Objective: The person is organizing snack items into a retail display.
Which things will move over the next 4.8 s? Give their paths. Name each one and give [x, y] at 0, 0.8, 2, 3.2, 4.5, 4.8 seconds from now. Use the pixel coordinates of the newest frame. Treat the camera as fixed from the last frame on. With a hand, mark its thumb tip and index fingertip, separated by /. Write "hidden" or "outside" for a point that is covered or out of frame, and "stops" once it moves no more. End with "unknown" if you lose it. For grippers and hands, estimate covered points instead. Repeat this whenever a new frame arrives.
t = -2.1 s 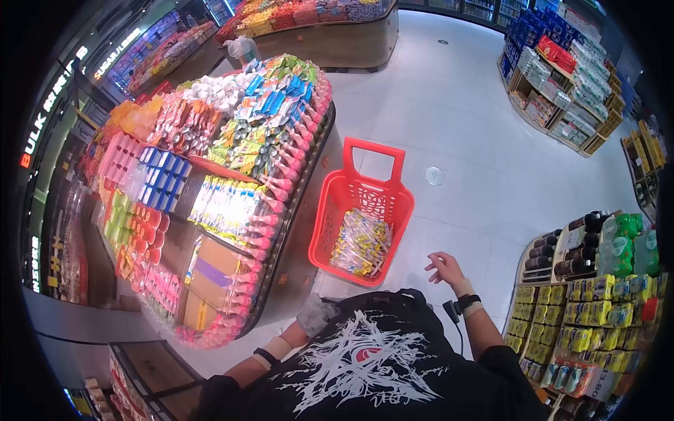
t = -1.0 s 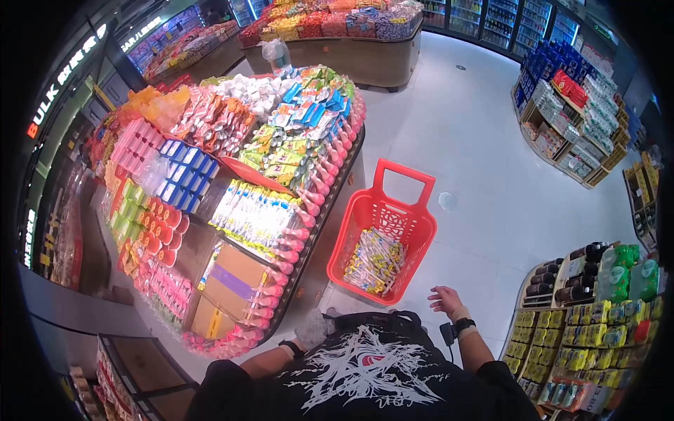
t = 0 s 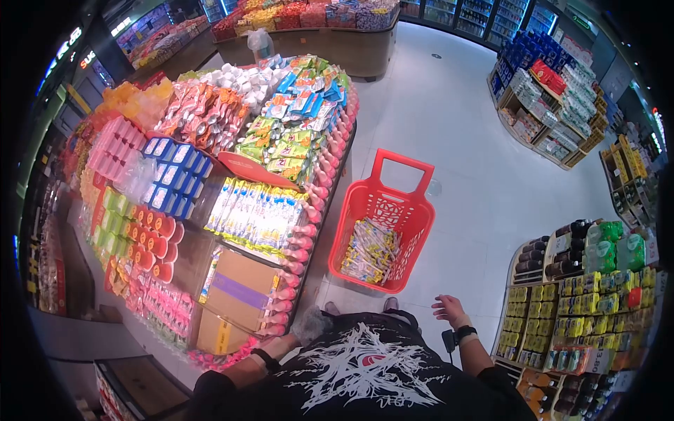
left hand: [330, 322]/[330, 317] [322, 243]/[331, 244] [351, 263]/[355, 266] [353, 262]/[351, 264] [357, 258]/[354, 260] [357, 255]/[354, 260]
right hand: [441, 296]/[436, 299] [436, 288]/[437, 291] [427, 280]/[424, 283] [383, 270]/[383, 274] [381, 264]/[379, 266] [383, 260]/[380, 266]

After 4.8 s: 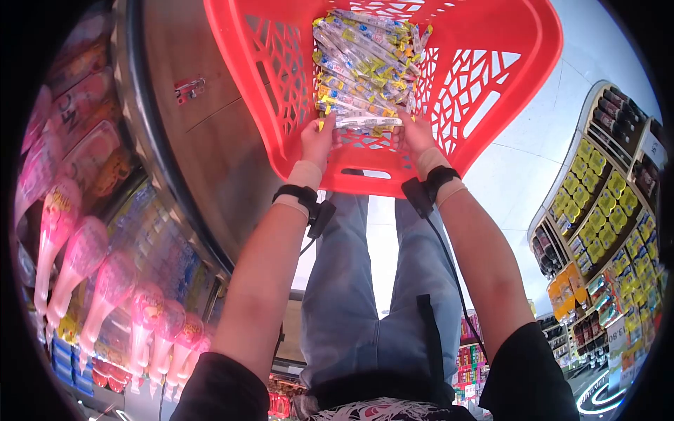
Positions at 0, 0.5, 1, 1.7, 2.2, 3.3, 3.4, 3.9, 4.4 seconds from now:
yellow and white snack stick: [366, 122] [378, 141] [424, 222] hidden hidden hidden hidden hidden hidden
left hand: [333, 113]/[332, 124] [329, 134]/[334, 144] [314, 229]/[330, 224] unknown
right hand: [400, 109]/[395, 119] [425, 128]/[417, 139] [533, 210]/[504, 207] unknown

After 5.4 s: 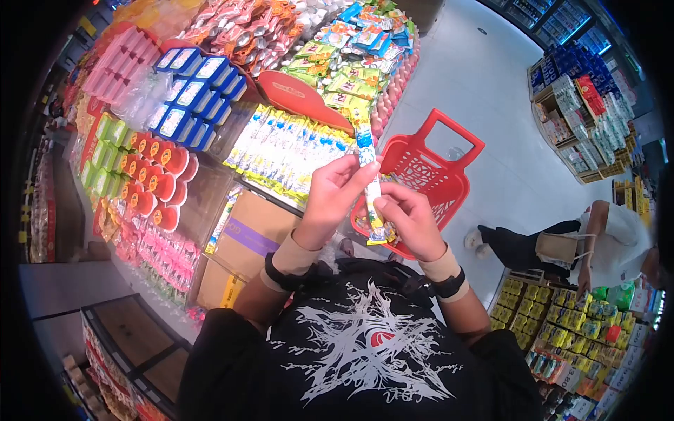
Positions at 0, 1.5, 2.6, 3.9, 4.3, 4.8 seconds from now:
yellow and white snack stick: [370, 177] [248, 136] [247, 134] hidden hidden hidden
left hand: [376, 170]/[379, 166] [260, 138]/[250, 134] [274, 142]/[258, 122] [400, 195]/[399, 193] [395, 200]/[394, 203] [387, 207]/[388, 211]
right hand: [377, 203]/[367, 193] [443, 192]/[440, 191] [462, 200]/[456, 201] [494, 219]/[489, 221] [471, 217]/[467, 219] [430, 213]/[427, 214]

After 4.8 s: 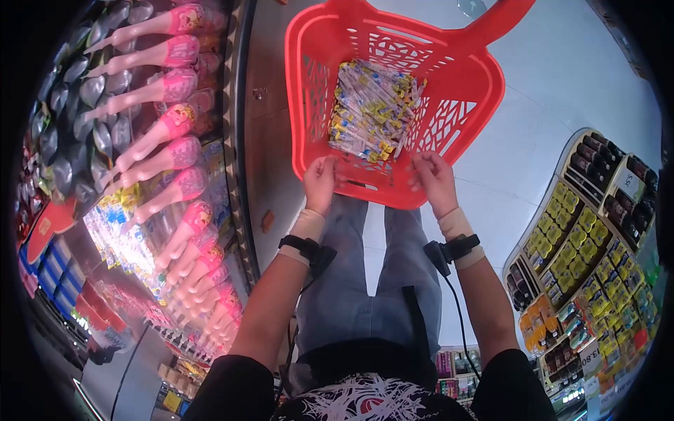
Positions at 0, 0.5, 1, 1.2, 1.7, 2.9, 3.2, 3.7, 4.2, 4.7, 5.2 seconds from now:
yellow and white snack stick: hidden hidden hidden hidden hidden [372, 131] [392, 139] [444, 189] [509, 347] outside hidden
left hand: [332, 157]/[338, 160] [345, 122]/[347, 126] [356, 108]/[355, 109] [358, 105]/[356, 106] [359, 107]/[359, 109] [352, 103]/[355, 109] [364, 116]/[367, 123] [404, 178]/[404, 172] [464, 377]/[475, 344] outside unknown
right hand: [418, 158]/[413, 158] [381, 121]/[380, 117] [367, 109]/[366, 107] [365, 108]/[363, 106] [359, 109]/[357, 110] [393, 154]/[394, 149] [421, 160]/[421, 155] [494, 197]/[485, 191] [589, 309]/[576, 285] unknown

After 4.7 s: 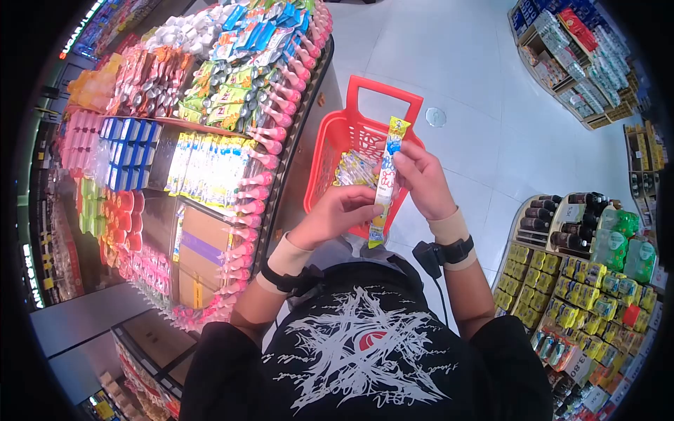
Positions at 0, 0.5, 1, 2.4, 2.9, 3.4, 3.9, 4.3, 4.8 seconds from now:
yellow and white snack stick: [386, 182] [315, 172] [256, 168] [192, 176] [170, 167] [176, 163] hidden hidden hidden
left hand: [380, 211]/[385, 204] [307, 198]/[320, 192] [255, 196]/[265, 187] [194, 187]/[188, 176] [185, 167]/[175, 160] [193, 158]/[183, 146] [194, 157]/[177, 149] [244, 171]/[235, 160] [313, 194]/[313, 191]
right hand: [397, 155]/[381, 150] [318, 146]/[307, 146] [251, 150]/[249, 145] [268, 148]/[269, 144] [288, 154]/[286, 154] [321, 153]/[316, 153] [400, 159]/[392, 160] [439, 171]/[431, 172] [428, 193]/[421, 194]

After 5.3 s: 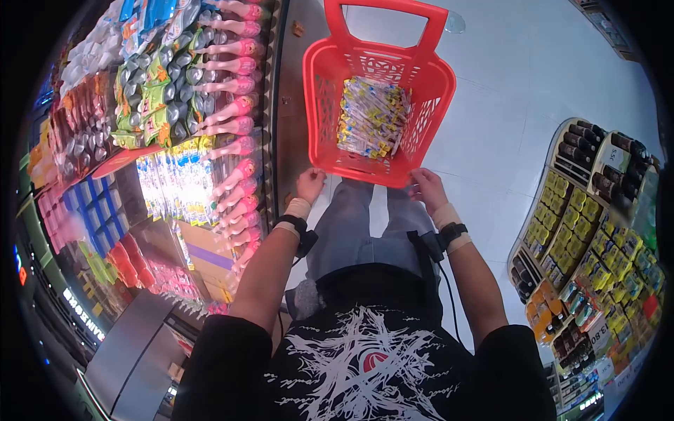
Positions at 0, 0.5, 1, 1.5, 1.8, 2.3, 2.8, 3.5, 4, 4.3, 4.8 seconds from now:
yellow and white snack stick: hidden hidden [364, 138] [364, 138] [364, 138] [363, 143] [368, 137] [370, 146] [379, 152] [390, 160] [420, 182]
left hand: [322, 170]/[324, 172] [335, 153]/[333, 155] [344, 138]/[339, 137] [350, 133]/[343, 128] [355, 128]/[348, 127] [352, 131]/[350, 135] [357, 122]/[355, 125] [365, 128]/[368, 132] [377, 135]/[381, 138] [388, 142]/[393, 144] [430, 174]/[433, 175]
right hand: [413, 170]/[408, 174] [393, 156]/[390, 158] [385, 150]/[383, 153] [378, 146]/[381, 150] [378, 145]/[378, 149] [378, 144]/[378, 148] [383, 138]/[379, 145] [378, 150]/[371, 158] [382, 163]/[376, 160] [395, 177]/[387, 170] [427, 223]/[414, 207]

